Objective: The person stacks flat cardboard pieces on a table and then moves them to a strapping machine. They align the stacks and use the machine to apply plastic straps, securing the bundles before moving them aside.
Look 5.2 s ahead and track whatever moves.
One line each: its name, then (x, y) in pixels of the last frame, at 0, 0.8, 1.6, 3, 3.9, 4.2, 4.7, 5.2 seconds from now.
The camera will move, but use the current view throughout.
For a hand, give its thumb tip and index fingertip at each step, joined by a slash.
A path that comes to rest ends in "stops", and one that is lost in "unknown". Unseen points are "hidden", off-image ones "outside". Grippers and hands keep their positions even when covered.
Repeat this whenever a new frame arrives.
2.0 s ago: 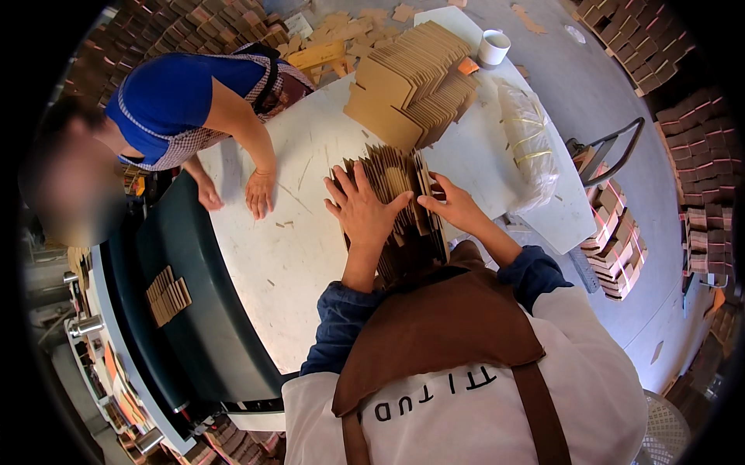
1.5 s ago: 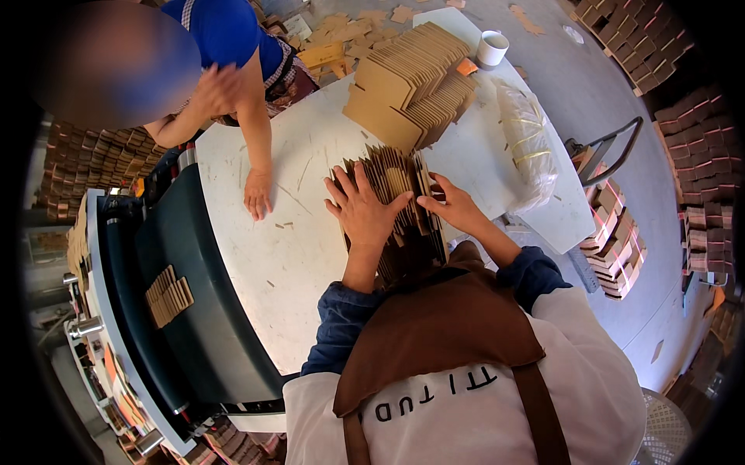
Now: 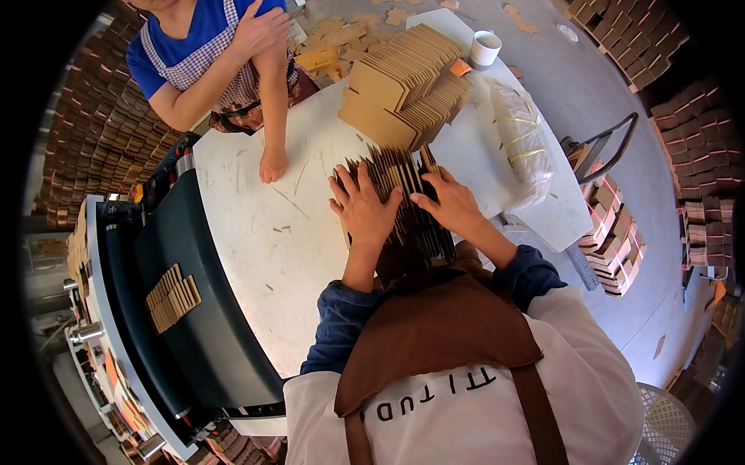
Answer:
stack of flat cardboard pieces: (402, 212) (399, 212) (404, 211) (423, 200) (399, 191) (394, 186) (379, 190) (372, 190)
small pile of cardboard pieces: hidden hidden hidden (354, 225) (295, 230) stops
left hand: (398, 190)/(360, 166) (394, 192)/(361, 165) (390, 197)/(368, 166) (333, 202)/(296, 173) (357, 146)/(388, 147) (366, 174)/(333, 169) (371, 180)/(338, 179) (359, 185)/(329, 179)
right hand: (415, 197)/(427, 178) (410, 204)/(424, 171) (424, 196)/(416, 179) (411, 194)/(416, 156) (409, 203)/(415, 147) (408, 193)/(409, 147) (384, 179)/(381, 158) (374, 182)/(372, 155)

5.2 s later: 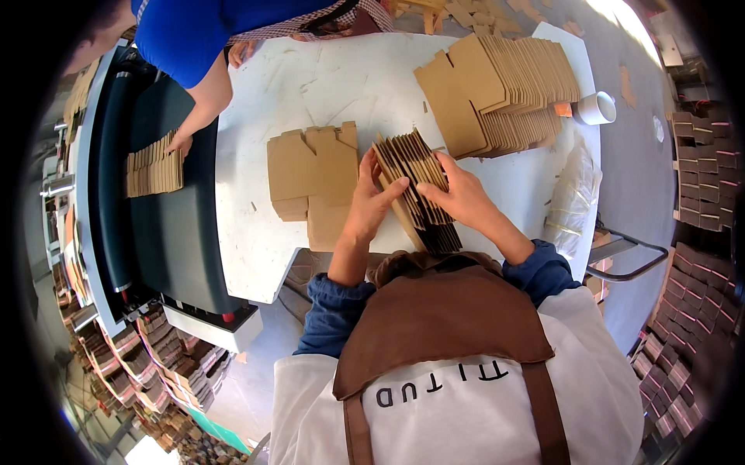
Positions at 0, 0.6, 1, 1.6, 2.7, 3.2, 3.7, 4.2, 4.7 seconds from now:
stack of flat cardboard pieces: (416, 189) (412, 189) (416, 182) (427, 153) (457, 94) (479, 105) (349, 184) (335, 415) (366, 424)
thick stack of flat cardboard pieces: (495, 95) (495, 95) (495, 95) (495, 95) (472, 89) (499, 94) hidden hidden hidden
left hand: (407, 180)/(377, 148) (400, 179)/(377, 147) (379, 186)/(355, 167) (411, 134)/(385, 113) (434, 159)/(382, 94) (455, 176)/(398, 97) (387, 317)/(252, 313) (359, 451)/(337, 443) (382, 456)/(381, 440)
right hand: (423, 187)/(436, 153) (402, 184)/(419, 137) (432, 171)/(449, 128) (430, 145)/(450, 105) (524, 73)/(510, 66) (532, 96)/(521, 87) (431, 80)/(413, 74) (275, 390)/(276, 375) (322, 417)/(330, 399)

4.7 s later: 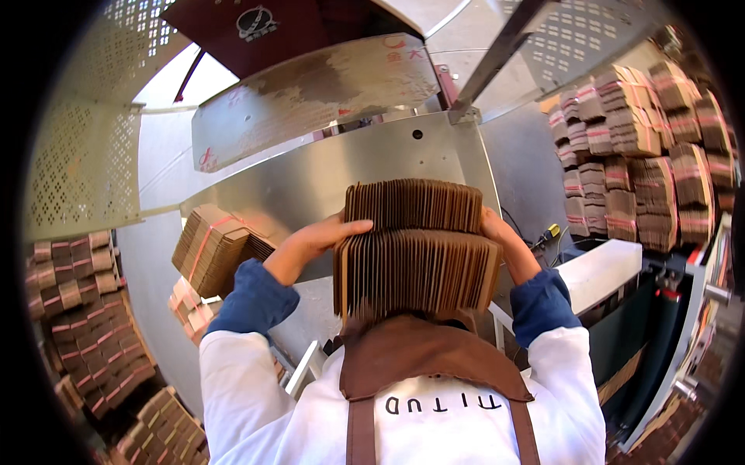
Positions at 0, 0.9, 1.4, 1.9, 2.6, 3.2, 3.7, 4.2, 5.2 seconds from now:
stack of flat cardboard pieces: (416, 246) (408, 171) (410, 151) (413, 151) (422, 131) (423, 133) (420, 132) (420, 128) (423, 126)
single flat cardboard piece: hidden hidden hidden hidden hidden hidden hidden (333, 168) (353, 158)
left hand: (372, 223)/(377, 215) (382, 198)/(336, 160) (370, 166)/(352, 154) (370, 156)/(352, 151) (392, 141)/(366, 140) (398, 144)/(366, 142) (384, 149)/(362, 140) (323, 174)/(316, 168) (354, 161)/(341, 152)
right hand: (471, 197)/(462, 213) (477, 145)/(463, 153) (463, 145)/(458, 131) (465, 145)/(459, 129) (460, 118)/(466, 106) (390, 131)/(392, 108) stops

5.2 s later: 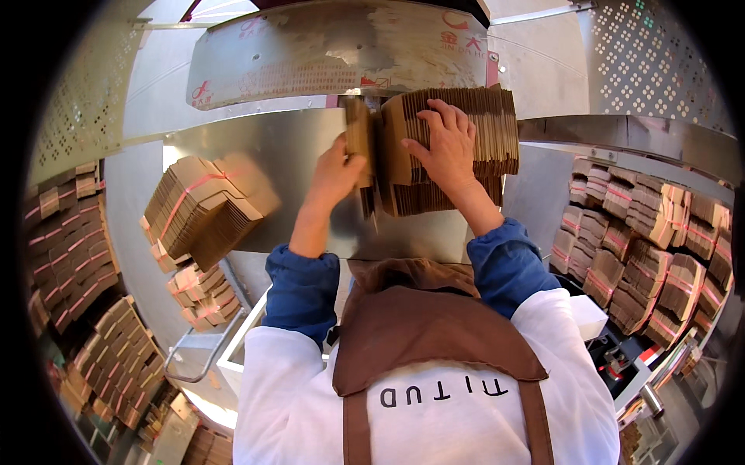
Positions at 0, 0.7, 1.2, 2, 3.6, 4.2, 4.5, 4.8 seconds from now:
stack of flat cardboard pieces: (448, 149) (443, 150) (442, 149) (455, 138) hidden (413, 86) (456, 110) (443, 132)
single flat cardboard piece: (360, 151) (327, 165) (333, 166) (309, 277) hidden hidden hidden hidden
single flat cardboard piece: hidden hidden hidden hidden (310, 452) (323, 456) outside (266, 423)
left hand: (359, 157)/(349, 138) (292, 173)/(295, 158) (308, 179)/(288, 161) (300, 308)/(292, 301) (322, 431)/(320, 435) (336, 443)/(337, 444) outside (306, 423)/(294, 421)
right hand: (411, 143)/(423, 115) (412, 141)/(420, 115) (416, 142)/(421, 117) (430, 100)/(437, 77) unknown

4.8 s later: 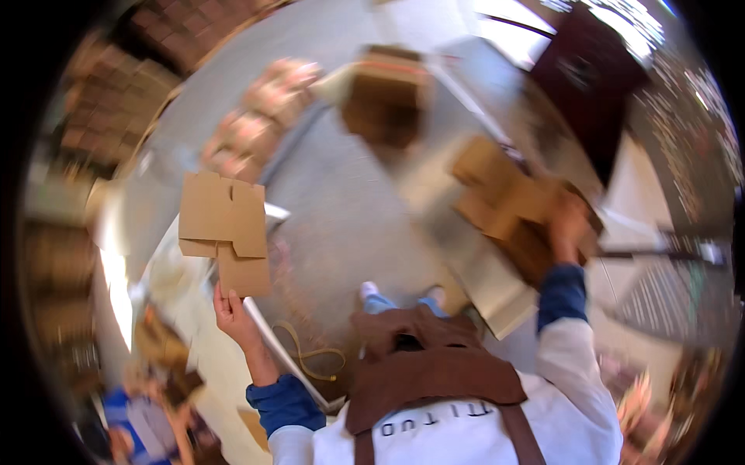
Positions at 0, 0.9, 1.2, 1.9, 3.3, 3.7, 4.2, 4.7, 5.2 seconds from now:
stack of flat cardboard pieces: (547, 227) (557, 236) (558, 236) (556, 234) (546, 233) (502, 258) (496, 249) (527, 221) (524, 228)
single flat cardboard piece: (227, 229) (517, 208) (529, 215) hidden hidden hidden hidden hidden hidden
left hand: (231, 291)/(220, 278) (481, 235)/(485, 220) (465, 173)/(454, 163) (538, 227)/(529, 203) (532, 211)/(529, 200) (502, 218)/(488, 214) (498, 213)/(484, 207) (483, 217)/(491, 195) (483, 223)/(494, 197)
right hand: (563, 204)/(569, 202) (558, 226)/(570, 217) (559, 229)/(571, 218) (567, 234)/(580, 226) (589, 267)/(564, 271) (545, 268)/(526, 281) (537, 259)/(527, 266) (541, 269)/(567, 255) (558, 257)/(554, 264)

